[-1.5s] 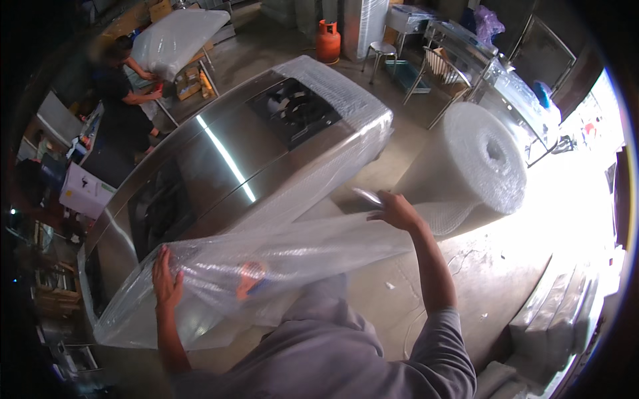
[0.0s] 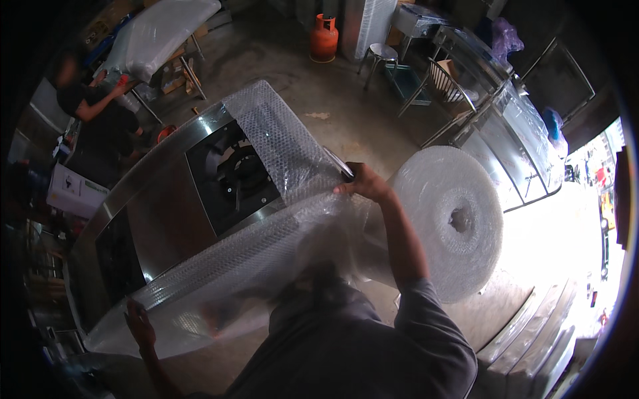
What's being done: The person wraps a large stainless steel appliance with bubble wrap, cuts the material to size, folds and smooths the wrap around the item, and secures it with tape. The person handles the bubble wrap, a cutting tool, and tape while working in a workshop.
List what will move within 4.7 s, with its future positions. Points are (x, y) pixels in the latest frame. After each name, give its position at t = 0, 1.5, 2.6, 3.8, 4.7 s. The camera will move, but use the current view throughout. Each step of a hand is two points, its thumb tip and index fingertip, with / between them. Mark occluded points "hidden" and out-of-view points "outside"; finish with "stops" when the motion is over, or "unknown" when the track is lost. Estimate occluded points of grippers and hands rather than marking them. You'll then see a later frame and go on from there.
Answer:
bubble wrap sheet: (230, 284) (216, 287) (180, 344) (208, 364) (268, 367)
utility knife: (339, 165) (366, 162) (413, 315) (350, 335) (482, 198)
left hand: (140, 310)/(129, 298) (137, 303)/(133, 298) (159, 365)/(155, 368) (317, 376)/(310, 358) (323, 350)/(319, 347)
right hand: (331, 192)/(342, 179) (354, 183)/(354, 178) (390, 319)/(400, 307) (339, 346)/(344, 344) (472, 215)/(479, 212)

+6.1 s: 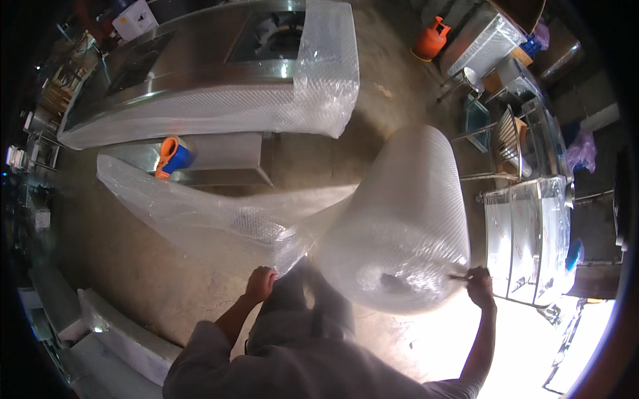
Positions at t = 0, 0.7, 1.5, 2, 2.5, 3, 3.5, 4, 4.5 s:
large bubble wrap roll: (404, 224) (396, 245) (404, 260) (419, 278) (428, 264) stops
bubble wrap sheet: (215, 219) (251, 239) (251, 243) (261, 257) (269, 254) (266, 249) (284, 248) (282, 239) (276, 219)
utility knife: (460, 277) (402, 340) (387, 319) (430, 325) (308, 307) (306, 309) (305, 311) (306, 314) (322, 276)
left hand: (276, 275)/(275, 273) (311, 318)/(314, 316) (296, 306)/(296, 306) (299, 307)/(298, 306) (295, 310)/(298, 305) (271, 237)/(271, 233) (313, 189)/(315, 180) (307, 182)/(309, 169) (314, 184)/(314, 171)
right hand: (471, 281)/(469, 277) (409, 343)/(410, 341) (382, 320)/(399, 318) (422, 322)/(433, 327) (308, 312)/(313, 304) (311, 308)/(313, 302) (303, 316)/(310, 308) (304, 315)/(311, 312) (314, 278)/(321, 279)

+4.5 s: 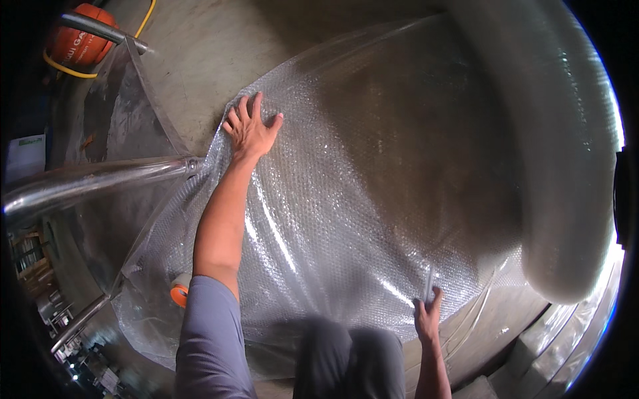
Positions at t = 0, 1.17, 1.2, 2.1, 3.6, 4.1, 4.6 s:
bubble wrap sheet: (265, 249) (234, 234) (235, 235) (267, 252) hidden (289, 278) (278, 259)
utility knife: (429, 284) (281, 84) (281, 85) (348, 199) (415, 333) (443, 299) (467, 155)
left hand: (279, 118)/(258, 94) (282, 120)/(255, 88) (282, 119)/(255, 88) (275, 107)/(253, 82) unknown
right hand: (418, 300)/(428, 289) (283, 98)/(296, 103) (284, 99)/(296, 103) (351, 219)/(365, 223) (419, 343)/(425, 343) (440, 311)/(451, 301) (468, 168)/(476, 156)

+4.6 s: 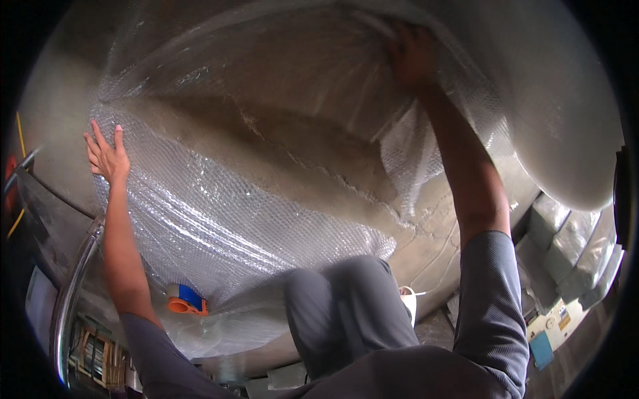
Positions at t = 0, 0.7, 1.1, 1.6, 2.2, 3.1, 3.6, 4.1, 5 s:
bubble wrap sheet: (220, 239) (206, 258) (197, 245) (203, 231) (201, 261) (201, 261) (201, 261) (201, 261) (216, 283)
utility knife: (377, 24) (383, 11) (463, 164) (529, 222) (586, 205) hidden hidden hidden hidden
left hand: (117, 127)/(92, 122) (323, 207)/(293, 177) (302, 276)/(291, 268) (326, 258)/(319, 249) (347, 248)/(335, 237) unknown
right hand: (387, 40)/(393, 20) (393, 19)/(402, 10) (463, 187)/(450, 185) (524, 231)/(526, 217) (578, 204)/(573, 200) unknown

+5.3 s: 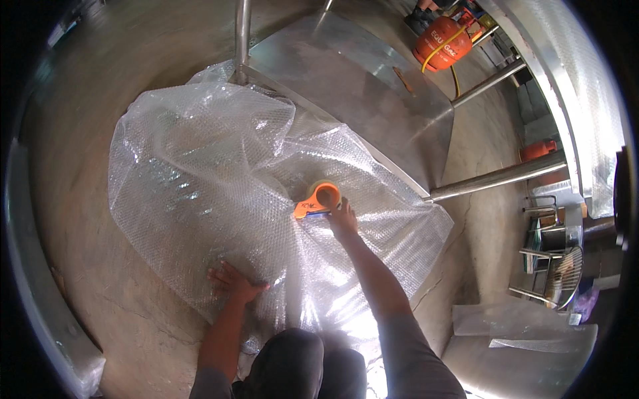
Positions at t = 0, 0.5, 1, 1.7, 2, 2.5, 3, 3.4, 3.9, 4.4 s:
bubble wrap sheet: (270, 204) (276, 211) (272, 210) (271, 217) (278, 241) (271, 276) (262, 273) (260, 292) (250, 328) (251, 340)
orange and blue tape dispenser: (319, 200) (397, 193) (414, 164) stops
left hand: (268, 284)/(219, 262) (266, 287)/(217, 263) (267, 287)/(220, 263) (262, 279)/(225, 253) (212, 320)/(197, 285) (232, 354)/(234, 342) (187, 354)/(172, 326) (151, 317)/(144, 307) (48, 284)/(41, 272) (55, 288)/(50, 278)
right hand: (326, 218)/(330, 198) (410, 209)/(408, 192) (406, 179)/(425, 169) (320, 309)/(352, 301) (316, 307)/(348, 298) (332, 361)/(345, 353) (366, 373)/(365, 370) (439, 374)/(446, 361) (468, 382)/(479, 372) (427, 395)/(432, 386)

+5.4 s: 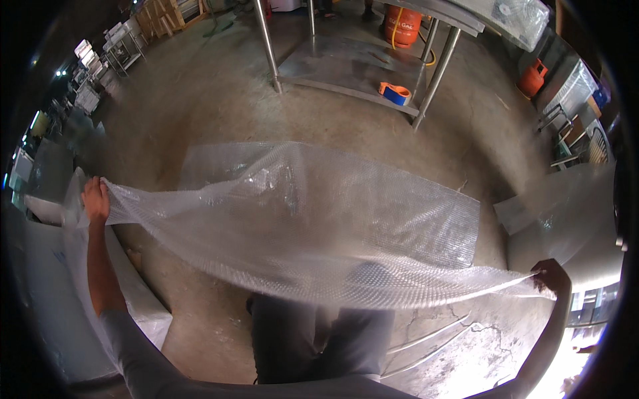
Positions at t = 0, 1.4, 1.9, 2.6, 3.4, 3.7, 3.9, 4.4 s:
bubble wrap sheet: (315, 229) (321, 209) (346, 221) (360, 229) (321, 207) (298, 193) stops
left hand: (101, 183)/(98, 181) (208, 165)/(197, 158) (234, 174)/(225, 164) (229, 217)/(226, 199) (266, 212)/(265, 192) (330, 229)/(327, 215) (344, 235)/(339, 221) (328, 234)/(330, 229)
right hand: (534, 279)/(534, 277) (485, 208)/(489, 206) (440, 234)/(450, 233) (421, 296)/(437, 297) (377, 273)/(377, 258) (352, 257)/(353, 245) (370, 240)/(376, 225) (372, 227)/(377, 215)

